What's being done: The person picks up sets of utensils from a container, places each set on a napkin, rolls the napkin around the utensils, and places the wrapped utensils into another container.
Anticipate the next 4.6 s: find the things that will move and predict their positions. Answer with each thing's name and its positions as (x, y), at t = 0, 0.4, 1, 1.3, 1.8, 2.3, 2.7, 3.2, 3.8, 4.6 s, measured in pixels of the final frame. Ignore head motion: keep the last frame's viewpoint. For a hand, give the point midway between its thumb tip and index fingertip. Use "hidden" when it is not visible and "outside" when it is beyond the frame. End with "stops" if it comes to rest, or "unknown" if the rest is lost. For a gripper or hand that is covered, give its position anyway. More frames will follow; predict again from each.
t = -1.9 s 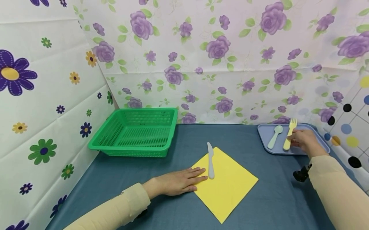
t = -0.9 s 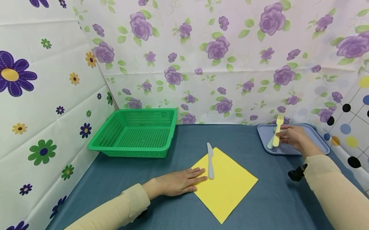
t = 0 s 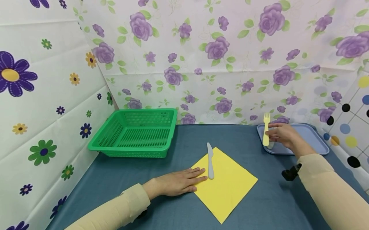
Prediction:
yellow plastic fork: (266, 129) (261, 130) (256, 130) (252, 131) (246, 132) (242, 134) (240, 136) (236, 138) (232, 141) (228, 144)
right hand: (261, 128) (256, 128) (251, 128) (248, 129) (242, 130) (239, 132) (237, 134) (232, 136) (229, 139) (224, 142)

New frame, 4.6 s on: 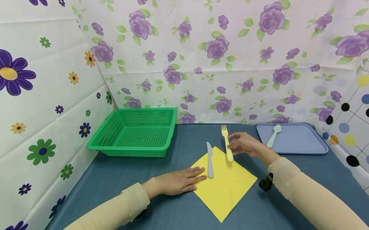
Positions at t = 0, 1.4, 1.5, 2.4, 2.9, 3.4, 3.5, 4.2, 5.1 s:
yellow plastic fork: (227, 143) (219, 151) (219, 152) (216, 158) stops
right hand: (223, 141) (216, 150) (215, 151) (212, 156) stops

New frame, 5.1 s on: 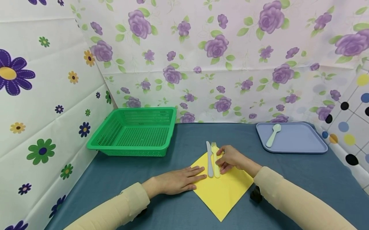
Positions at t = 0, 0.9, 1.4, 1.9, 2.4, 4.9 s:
right hand: (213, 158) (217, 147) (225, 139) (237, 133) (251, 128) (271, 134)

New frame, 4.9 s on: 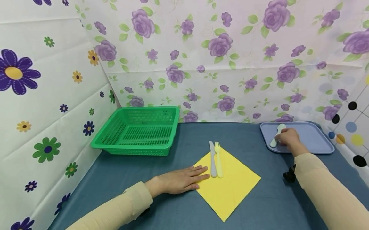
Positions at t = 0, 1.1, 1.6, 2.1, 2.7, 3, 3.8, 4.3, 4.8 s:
pale mint plastic spoon: (278, 135) hidden (275, 129) (269, 128) (254, 132) (250, 133) (241, 137) (234, 144) (230, 150)

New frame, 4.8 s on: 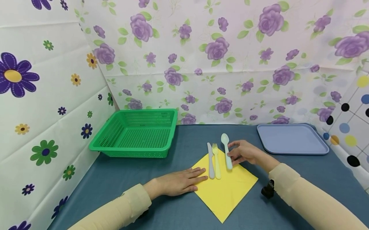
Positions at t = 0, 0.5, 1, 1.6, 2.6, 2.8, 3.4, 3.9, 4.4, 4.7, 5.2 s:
pale mint plastic spoon: (227, 151) (224, 156) (223, 158) (222, 160) stops
right hand: (223, 149) (220, 154) (219, 157) (218, 159) (218, 160) (219, 160) (220, 159) (222, 155) stops

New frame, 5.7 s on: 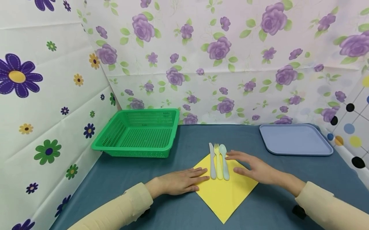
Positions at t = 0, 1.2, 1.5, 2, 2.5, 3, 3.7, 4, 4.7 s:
yellow paper napkin: (223, 182) (223, 182) (223, 182) (223, 182) (222, 183) (222, 183) (222, 179) (222, 176) (222, 172)
left hand: (201, 181) (201, 184) (203, 189) (204, 192) (204, 190) (204, 186) (204, 188) (204, 182) (200, 177)
right hand: (226, 163) (231, 191) (231, 193) (230, 194) (230, 194) (229, 196) (231, 185) (232, 185) (236, 179)

